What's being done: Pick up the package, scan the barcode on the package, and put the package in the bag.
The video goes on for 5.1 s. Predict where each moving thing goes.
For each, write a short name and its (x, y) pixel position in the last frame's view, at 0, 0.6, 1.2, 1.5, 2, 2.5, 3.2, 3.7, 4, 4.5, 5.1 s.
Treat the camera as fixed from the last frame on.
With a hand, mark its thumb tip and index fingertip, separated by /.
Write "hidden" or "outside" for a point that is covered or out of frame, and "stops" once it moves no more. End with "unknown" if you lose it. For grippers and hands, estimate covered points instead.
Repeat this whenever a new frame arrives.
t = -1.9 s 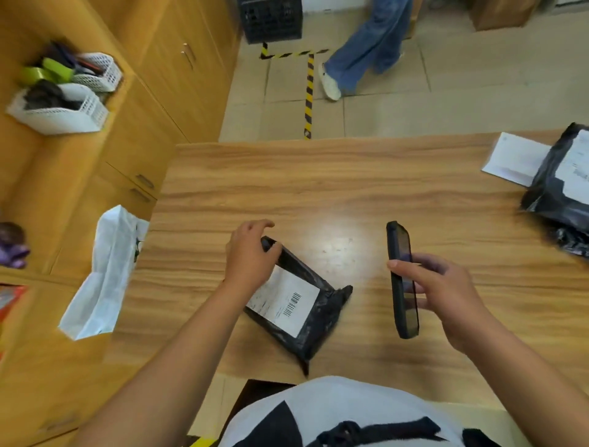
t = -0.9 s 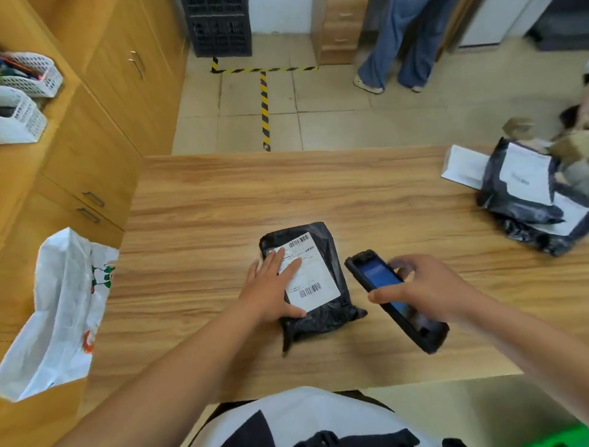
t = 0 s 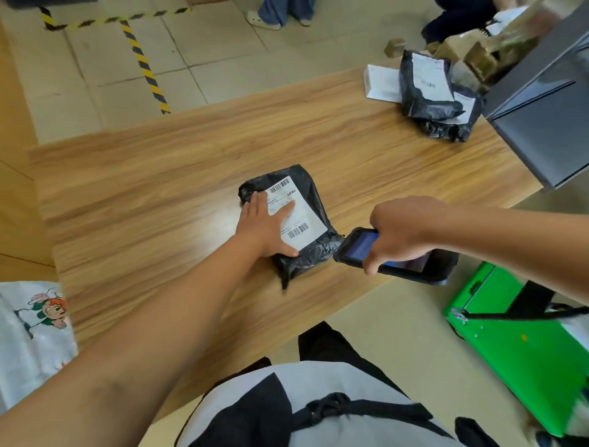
black handheld barcode scanner: (396, 258) (403, 252) (399, 234) (394, 221) (337, 222) (235, 268) (101, 344) (92, 349) (108, 348) (144, 321) (424, 254)
black plastic package with white label: (292, 219) (292, 219) (292, 225) (292, 226) (246, 265) (43, 371) outside outside outside hidden hidden
left hand: (297, 254)/(289, 199) (297, 255)/(288, 200) (304, 235)/(286, 201) (324, 243)/(279, 213) (278, 282)/(224, 258) (94, 370)/(10, 391) outside outside outside (16, 332)/(17, 315) (308, 235)/(314, 223)
right hand: (362, 271)/(386, 247) (363, 265)/(390, 239) (375, 231)/(386, 218) (376, 214)/(377, 206) (318, 220)/(315, 206) (209, 274)/(211, 247) (60, 355)/(89, 302) (69, 352)/(77, 311) (76, 355)/(97, 304) (107, 322)/(133, 280) (414, 236)/(425, 229)

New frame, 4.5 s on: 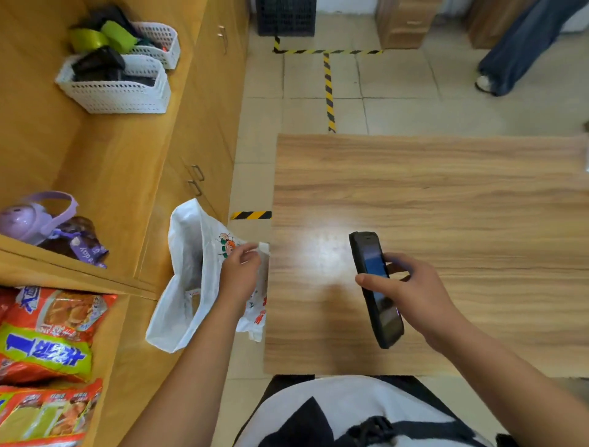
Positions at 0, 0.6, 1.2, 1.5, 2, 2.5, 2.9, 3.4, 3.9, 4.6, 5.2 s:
black handheld barcode scanner: (376, 289) outside outside outside outside outside outside outside outside outside outside
left hand: (256, 254)/(258, 242) (516, 285)/(529, 277) outside outside outside outside outside outside outside outside outside
right hand: (357, 277)/(370, 254) outside outside outside outside outside outside outside outside outside outside

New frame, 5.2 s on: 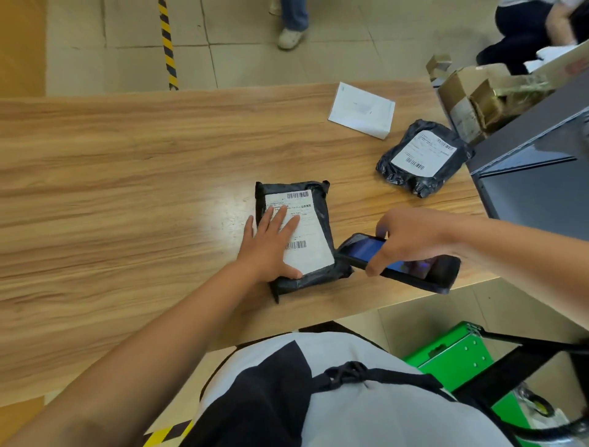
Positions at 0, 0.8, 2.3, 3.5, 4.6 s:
black handheld barcode scanner: (399, 264) (354, 225) outside outside (402, 242)
black plastic package with white label: (297, 237) (271, 235) outside outside outside
left hand: (301, 273)/(294, 212) (290, 269)/(253, 224) outside outside (349, 185)/(350, 175)
right hand: (363, 274)/(385, 255) (335, 218)/(335, 209) outside outside (399, 219)/(406, 222)

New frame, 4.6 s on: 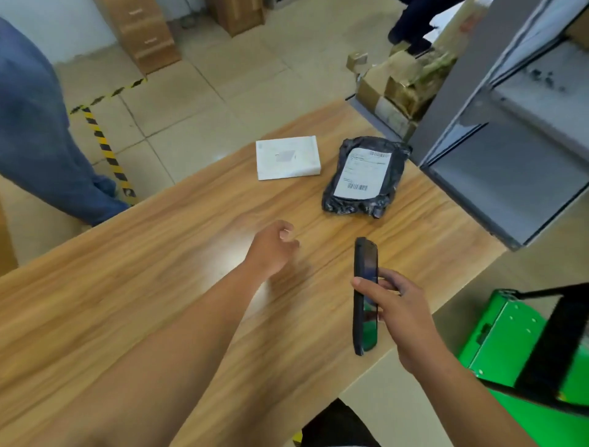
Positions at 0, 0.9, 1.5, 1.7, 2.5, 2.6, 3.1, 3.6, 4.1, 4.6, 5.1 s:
black handheld barcode scanner: (365, 296) (402, 291) (237, 324) (195, 361) outside outside outside outside outside (194, 412) outside
crumpled black plastic package with white label: (365, 176) (351, 198) (138, 370) (122, 389) (127, 396) (129, 392) (134, 385) (134, 385) (126, 390) (131, 383) outside
left hand: (299, 243)/(295, 232) (323, 221)/(320, 216) (110, 420)/(127, 386) outside (148, 421)/(145, 358) (154, 421)/(148, 357) (160, 430)/(158, 364) (161, 430)/(158, 363) (104, 424)/(145, 382) (164, 385)/(117, 379) outside
right hand: (349, 279)/(364, 267) (388, 276)/(395, 266) (214, 324)/(227, 302) (160, 371)/(183, 330) outside/(147, 428) outside outside outside outside/(195, 436) (165, 413)/(178, 387) outside/(90, 434)

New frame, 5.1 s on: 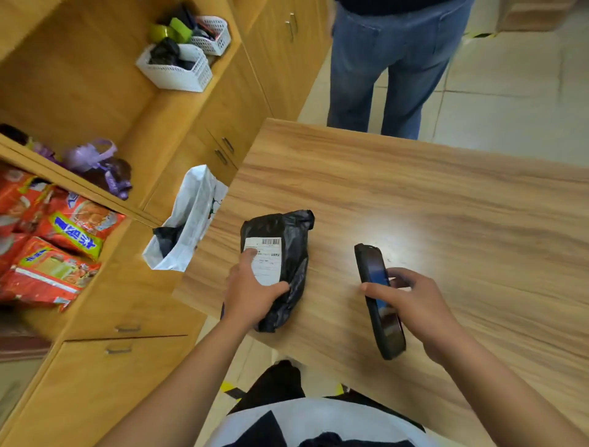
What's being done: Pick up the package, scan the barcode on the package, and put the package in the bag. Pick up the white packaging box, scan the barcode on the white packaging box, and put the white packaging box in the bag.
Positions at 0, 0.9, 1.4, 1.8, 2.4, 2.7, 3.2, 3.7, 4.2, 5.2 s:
black handheld barcode scanner: (380, 301) (180, 229) (178, 223) (172, 226) (175, 242) (225, 271) outside outside outside outside
crumpled black plastic package with white label: (271, 267) (170, 217) (182, 222) (194, 210) stops
white packaging box: outside outside outside outside outside outside outside outside outside (561, 329)
left hand: (288, 284)/(255, 249) (163, 200)/(165, 210) (174, 194)/(177, 201) (194, 219)/(190, 210) (188, 224)/(180, 217) (202, 218)/(204, 203) (350, 345)/(359, 334) (513, 311)/(524, 296) outside (529, 331)/(529, 345)
right hand: (359, 284)/(371, 275) (170, 219)/(187, 211) (160, 209)/(202, 205) (157, 212)/(195, 209) (165, 228)/(199, 222) (212, 253)/(247, 243) (414, 446)/(457, 438) outside outside outside

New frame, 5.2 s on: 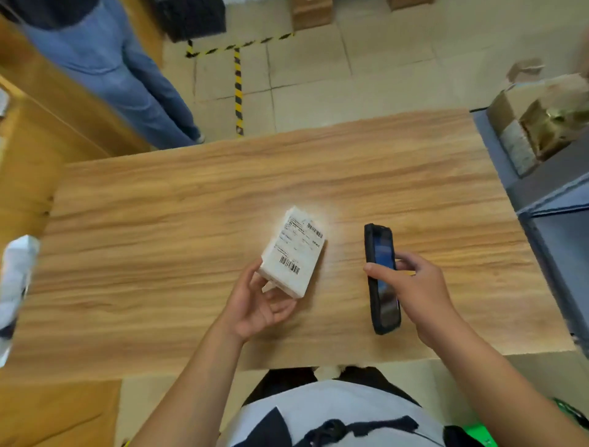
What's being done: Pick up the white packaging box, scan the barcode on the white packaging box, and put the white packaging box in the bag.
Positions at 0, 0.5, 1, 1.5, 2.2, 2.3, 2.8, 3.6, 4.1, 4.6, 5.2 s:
black handheld barcode scanner: (383, 278) (320, 300) (251, 295) (180, 300) (188, 313) (189, 311) (214, 293) (66, 292) outside outside outside
white packaging box: (293, 252) (222, 296) (179, 274) (158, 256) (180, 259) (181, 259) (177, 254) outside outside outside outside
left hand: (267, 263)/(286, 272) (210, 330)/(214, 329) (179, 307)/(185, 307) (145, 254)/(138, 257) (174, 269)/(173, 232) (174, 268)/(174, 232) (211, 275)/(176, 247) (6, 322)/outside outside (14, 319)/(16, 311) outside
right hand: (365, 262)/(381, 249) (297, 292)/(312, 267) (226, 289)/(251, 265) (151, 306)/(185, 286) (155, 319)/(196, 304) (155, 317)/(196, 302) (175, 294)/(221, 279) (28, 297)/(76, 279) outside outside outside

